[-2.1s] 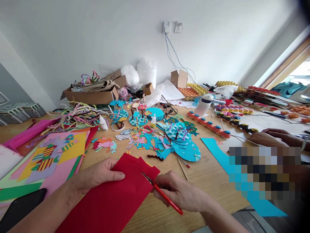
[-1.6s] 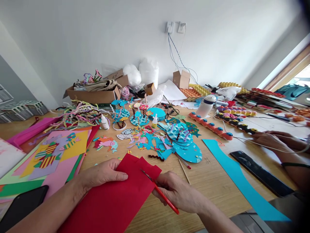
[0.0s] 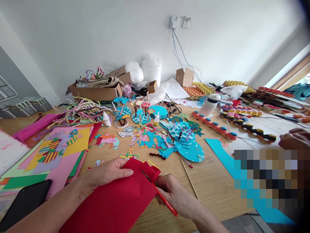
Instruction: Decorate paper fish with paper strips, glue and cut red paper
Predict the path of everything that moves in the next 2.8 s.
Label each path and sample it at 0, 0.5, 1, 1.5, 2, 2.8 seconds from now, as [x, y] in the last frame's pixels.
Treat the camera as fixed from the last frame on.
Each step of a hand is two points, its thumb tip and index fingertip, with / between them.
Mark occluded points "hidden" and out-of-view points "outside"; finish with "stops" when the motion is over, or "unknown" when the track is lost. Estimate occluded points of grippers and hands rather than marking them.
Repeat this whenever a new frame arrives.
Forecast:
large red paper sheet: [118, 199] [117, 199] [118, 202] [120, 205] [121, 206] [140, 212]
red-handled scissors: [159, 194] [157, 192] [157, 193] [157, 195] [156, 195] [168, 199]
small red paper strip: [152, 171] [151, 171] [151, 172] [150, 173] [150, 173] [159, 172]
left hand: [135, 172]/[137, 173] [135, 173]/[138, 174] [137, 178]/[143, 177] [139, 184]/[145, 182] [141, 188]/[144, 191] [157, 195]/[158, 198]
right hand: [147, 187]/[160, 200] [146, 185]/[158, 198] [145, 188]/[150, 198] [147, 189]/[156, 198] [151, 191]/[160, 200] [161, 194]/[170, 203]

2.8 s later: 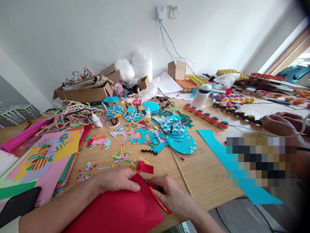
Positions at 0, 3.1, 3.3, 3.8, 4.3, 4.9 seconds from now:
large red paper sheet: [119, 210] outside stops
red-handled scissors: [155, 194] [199, 178] stops
small red paper strip: [145, 168] [149, 171] [148, 171] [155, 171] [142, 158] [134, 162]
left hand: [142, 191]/[144, 194] [78, 166]/[81, 155] [122, 180]/[131, 166] [145, 173]/[154, 170] [149, 159]/[144, 157] [126, 148]/[126, 150]
right hand: [149, 189]/[158, 197] [162, 176]/[156, 169] [159, 175]/[155, 173] [162, 173]/[161, 177] [150, 180]/[148, 175] [146, 172]/[149, 182]

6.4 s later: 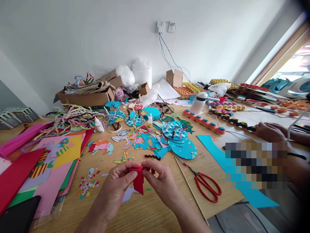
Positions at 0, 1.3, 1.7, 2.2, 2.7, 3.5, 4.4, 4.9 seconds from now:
small red paper strip: [138, 178] [140, 172] [137, 165] [136, 165] [133, 164] [131, 164] [124, 171] [127, 172]
left hand: [139, 172]/[139, 166] [141, 168]/[140, 166] [135, 170]/[135, 175] [132, 170]/[129, 173] [130, 169]/[127, 163] [123, 164]/[120, 162] [126, 166]/[126, 172] [123, 172]/[122, 167]
right hand: [142, 171]/[138, 169] [141, 160]/[141, 164] [142, 154]/[143, 157] [143, 156]/[141, 160] [144, 158]/[145, 160] [142, 165]/[143, 166] [129, 175]/[131, 178] [134, 169]/[136, 177]

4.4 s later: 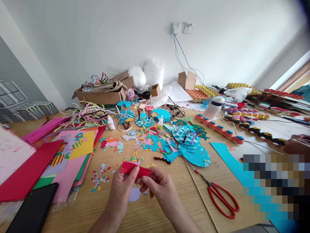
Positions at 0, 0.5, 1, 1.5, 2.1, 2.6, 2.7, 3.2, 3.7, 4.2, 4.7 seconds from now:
small red paper strip: [137, 170] [140, 172] [141, 173] [141, 173] [141, 170] [140, 169] [140, 169] [139, 170] [139, 172] [138, 174] [138, 177]
left hand: [139, 166]/[138, 172] [136, 172]/[135, 166] [136, 173]/[136, 170] [136, 171]/[136, 167] [135, 170]/[129, 168] [130, 170]/[123, 165] [130, 170]/[126, 168] [132, 172]/[133, 166] [129, 167]/[128, 171] [127, 169]/[125, 173] [125, 171]/[124, 173]
right hand: [142, 176]/[143, 178] [147, 170]/[148, 178] [150, 167]/[150, 177] [152, 167]/[152, 176] [150, 168]/[151, 175] [151, 167]/[151, 174] [151, 167]/[152, 174] [150, 168]/[150, 174] [151, 170]/[147, 176] [150, 174]/[145, 168] [150, 175]/[149, 176]

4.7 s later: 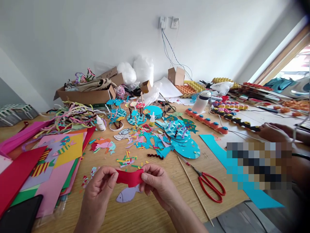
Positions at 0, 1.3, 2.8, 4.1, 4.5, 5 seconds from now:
small red paper strip: [130, 177] [128, 170] [128, 178] [132, 178] stops
left hand: [116, 173]/[116, 175] [117, 166]/[115, 172] [122, 174]/[121, 175] [128, 180]/[133, 183] [129, 177]/[129, 180] [127, 175]/[127, 179]
right hand: [141, 175]/[141, 175] [138, 164]/[141, 173] [134, 173]/[139, 179] [131, 180]/[133, 183] [135, 173]/[139, 177] [133, 174]/[137, 178]

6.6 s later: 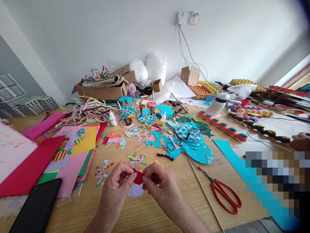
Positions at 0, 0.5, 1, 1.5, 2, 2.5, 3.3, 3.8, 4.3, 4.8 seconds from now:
small red paper strip: [139, 177] [138, 178] [139, 177] [137, 175] [137, 174] [138, 175] [139, 174] [138, 176] [141, 170] [148, 179]
left hand: [134, 173]/[134, 177] [135, 172]/[132, 165] [134, 171]/[133, 166] [133, 168]/[130, 162] [133, 167]/[131, 160] [136, 167]/[135, 160] [139, 165]/[135, 177] [139, 167]/[137, 177] [147, 171]/[145, 174] [157, 180]/[151, 183]
right hand: [144, 179]/[146, 182] [145, 178]/[145, 180] [142, 177]/[145, 182] [139, 176]/[144, 183] [137, 178]/[142, 186] [141, 173]/[145, 184] [138, 177]/[141, 183] [139, 176]/[143, 182] [145, 172]/[149, 182] [149, 171]/[152, 176]

